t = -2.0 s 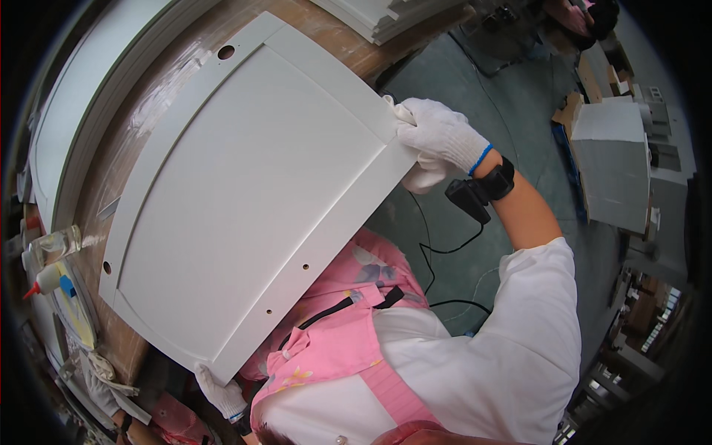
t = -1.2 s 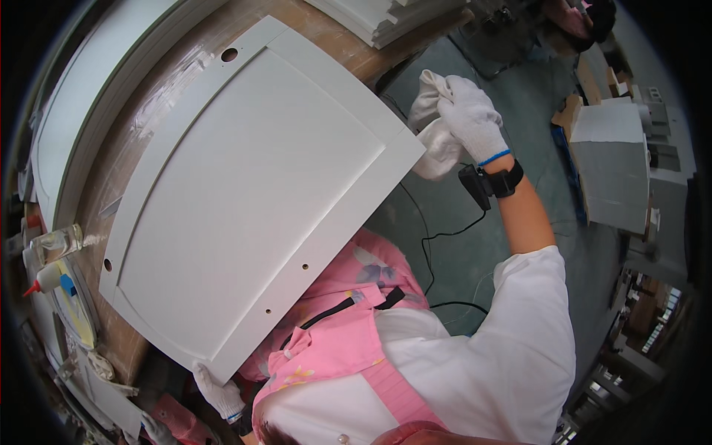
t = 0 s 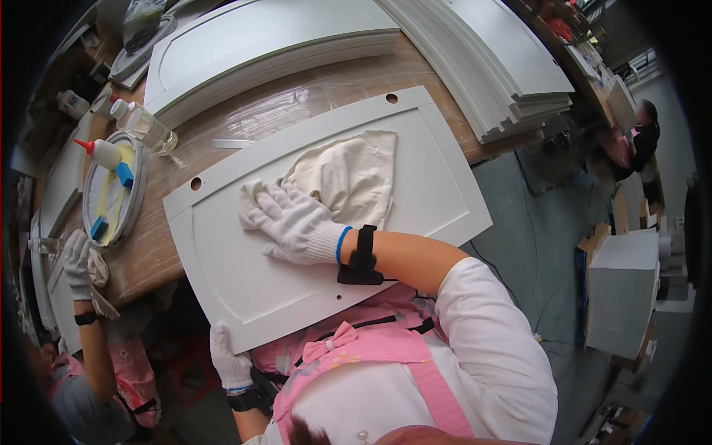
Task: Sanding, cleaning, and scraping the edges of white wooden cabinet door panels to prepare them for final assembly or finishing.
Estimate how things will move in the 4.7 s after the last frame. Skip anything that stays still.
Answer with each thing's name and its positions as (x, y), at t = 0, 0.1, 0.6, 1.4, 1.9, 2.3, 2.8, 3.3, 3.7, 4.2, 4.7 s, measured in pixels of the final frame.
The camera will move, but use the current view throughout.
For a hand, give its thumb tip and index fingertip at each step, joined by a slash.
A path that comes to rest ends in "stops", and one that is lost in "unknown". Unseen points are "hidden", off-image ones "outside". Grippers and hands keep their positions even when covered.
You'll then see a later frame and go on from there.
white cabinet door panel: (325, 209) (325, 209) (325, 212) (310, 231) (331, 225) stops
cream wiping cloth: (337, 180) (335, 175) (337, 192) (316, 240) stops
metal scraper blade: (234, 144) (234, 144) (234, 144) (227, 138) (276, 95) (384, 105) (390, 105) (382, 106) (435, 85) (435, 84) (428, 118)
left hand: (218, 327)/(221, 316) (220, 328)/(223, 317) (221, 327)/(225, 318) (238, 341)/(243, 329) (240, 342)/(243, 331) (232, 340)/(244, 336) (234, 344)/(241, 339) (236, 343)/(242, 338) (238, 345)/(239, 337) (239, 346)/(237, 337) (229, 340)/(240, 335)
right hand: (277, 227)/(268, 184) (290, 206)/(281, 172) (285, 241)/(272, 230) (241, 139)/(243, 136) (286, 102)/(290, 96) (389, 109)/(393, 104) (393, 110)/(395, 103) (387, 111)/(389, 107) (434, 89)/(437, 92) (436, 92)/(438, 98) (432, 125)/(431, 112)

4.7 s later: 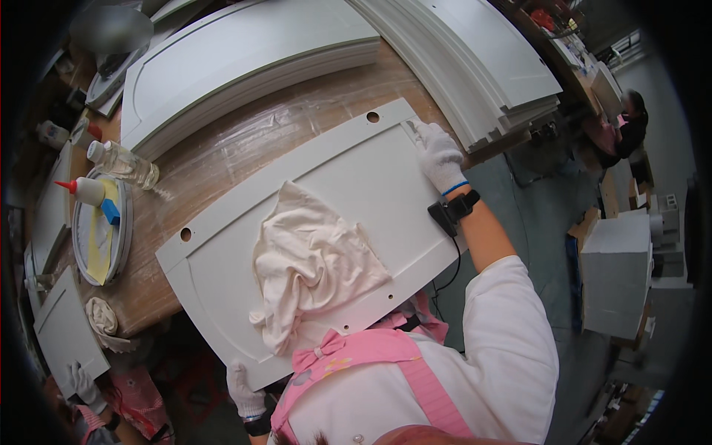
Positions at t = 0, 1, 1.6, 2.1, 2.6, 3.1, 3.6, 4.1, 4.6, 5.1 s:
white cabinet door panel: (317, 241) (316, 241) (316, 242) (314, 242) (316, 241) (316, 239) (318, 239) (318, 244) (295, 254) (281, 266)
metal scraper blade: (414, 129) (420, 113) (418, 124) (420, 120) (423, 122) (428, 116) (427, 104) (385, 94) (303, 167) (212, 273)
left hand: (234, 364)/(244, 358) (240, 368)/(244, 362) (235, 366)/(242, 359) (235, 367)/(242, 360) (238, 367)/(242, 360) (237, 366)/(241, 357) (255, 371)/(239, 357) (248, 370)/(243, 359) (249, 355)/(254, 341) (249, 358)/(259, 333)
right hand: (418, 137)/(417, 123) (420, 120)/(420, 111) (425, 126)/(426, 116) (422, 127)/(423, 116) (425, 128)/(426, 118) (426, 121)/(427, 111) (420, 112)/(421, 104) (400, 101)/(400, 93) (315, 147)/(317, 140) (221, 277)/(226, 274)

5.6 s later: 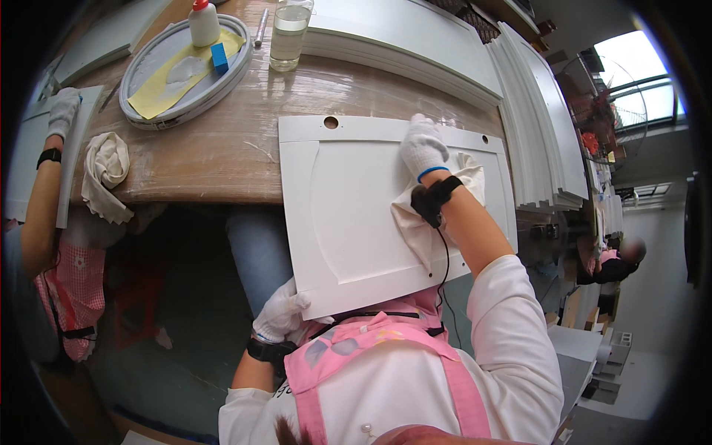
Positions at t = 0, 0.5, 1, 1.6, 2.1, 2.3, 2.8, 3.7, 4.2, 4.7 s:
white cabinet door panel: (400, 206) (402, 205) (398, 203) (386, 187) (378, 189) (377, 190) stops
cream wiping cloth: (434, 218) (393, 212) (464, 175) (471, 173) stops
metal scraper blade: (379, 154) (429, 134) (422, 145) (359, 181) (298, 219) (299, 222) (301, 210) (300, 218) (302, 233) (301, 237)
left hand: (305, 295)/(319, 270) (304, 298)/(321, 275) (301, 288)/(316, 265) (299, 293)/(301, 255) stops
right hand: (410, 131)/(410, 128) (421, 143)/(418, 146) (415, 157)/(415, 160) (317, 252)/(297, 251) (334, 232)/(303, 217) (339, 225)/(305, 208) (343, 222)/(304, 207) (339, 225)/(305, 210) (340, 241)/(304, 225) (339, 243)/(304, 230)

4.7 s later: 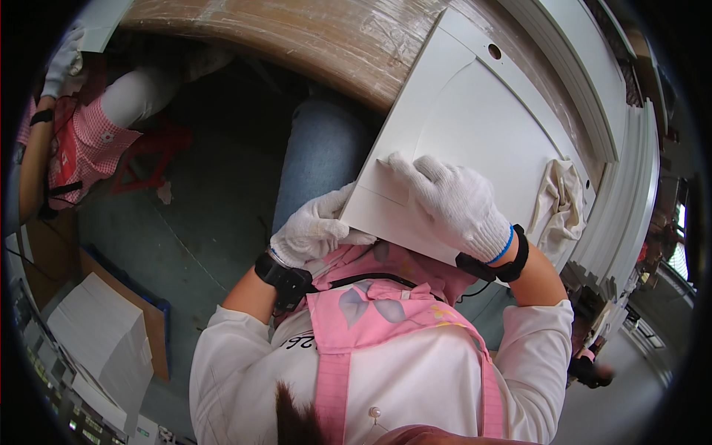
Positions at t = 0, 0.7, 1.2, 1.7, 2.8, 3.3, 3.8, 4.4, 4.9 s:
metal scraper blade: (385, 162) (385, 164) (384, 165) (367, 185) (440, 61) (467, 101) (442, 98) (460, 96) (488, 80)
right hand: (423, 194)/(394, 157) (426, 194)/(395, 158) (415, 207)/(397, 164) (408, 210)/(381, 177) (460, 97)/(450, 85) (478, 134)/(473, 121) (472, 139)/(456, 100) (471, 123)/(466, 91) (496, 106)/(494, 79)

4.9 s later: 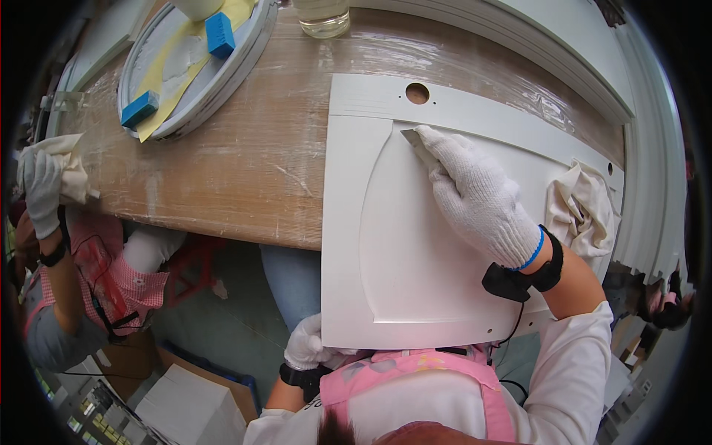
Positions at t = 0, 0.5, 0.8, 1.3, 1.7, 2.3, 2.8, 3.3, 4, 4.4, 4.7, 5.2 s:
white cabinet door panel: (467, 220) (469, 211) (466, 211) (462, 211) (459, 210) (458, 212) (454, 223) (448, 229) (448, 231) (453, 225) (462, 220) (455, 218)
metal scraper blade: (416, 142) (375, 247) (370, 206) (409, 274) (406, 276) (406, 278) (382, 315) (389, 317) (385, 312) (377, 308) (468, 300) (408, 316)
left hand: (313, 346)/(343, 316) (313, 347)/(340, 313) (314, 343)/(340, 308) (317, 345)/(340, 307) (317, 347)/(340, 305) (315, 344)/(339, 299) (315, 333)/(345, 296) (320, 338)/(348, 296) (319, 336)/(347, 295) (319, 331)/(347, 290) (311, 335)/(343, 295) (304, 335)/(335, 303)
right hand: (439, 172)/(424, 134) (424, 267)/(381, 239) (417, 248)/(377, 210) (453, 295)/(415, 270) (448, 300)/(410, 272) (448, 303)/(410, 273) (422, 331)/(380, 309) (410, 327)/(401, 315) (407, 315)/(412, 313) (403, 310)/(405, 303) (494, 307)/(479, 293) (456, 322)/(427, 309)

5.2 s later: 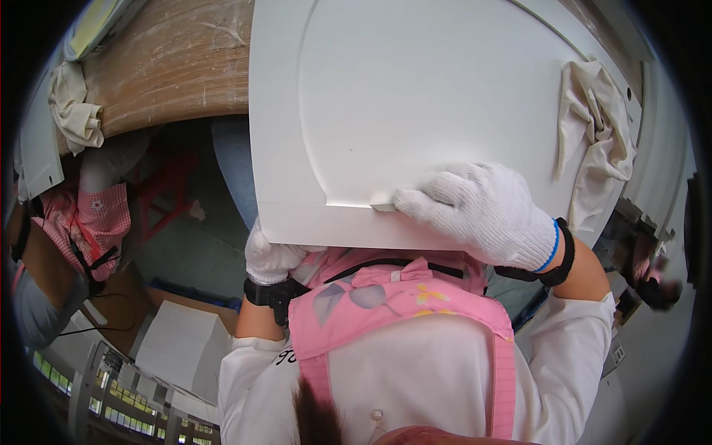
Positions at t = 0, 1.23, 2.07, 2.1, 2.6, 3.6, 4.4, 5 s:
white cabinet door panel: (445, 95) (449, 103) (446, 94) (445, 93) (453, 91) (486, 91) (489, 88) (482, 108)
metal scraper blade: (384, 207) (415, 215) (356, 207) (351, 206) (353, 231) (595, 250) (613, 238) outside
left hand: (257, 239)/(297, 197) (278, 226)/(304, 215) (268, 251)/(309, 207) (269, 250)/(311, 205) (230, 205)/(315, 172) (237, 205)/(257, 154) (260, 198)/(274, 155) (288, 227)/(310, 186)
right hand: (449, 220)/(409, 198) (476, 233)/(445, 204) (429, 228)/(373, 198) (422, 228)/(366, 199) (397, 246)/(355, 222) (589, 254)/(593, 247) (607, 244)/(606, 239) outside

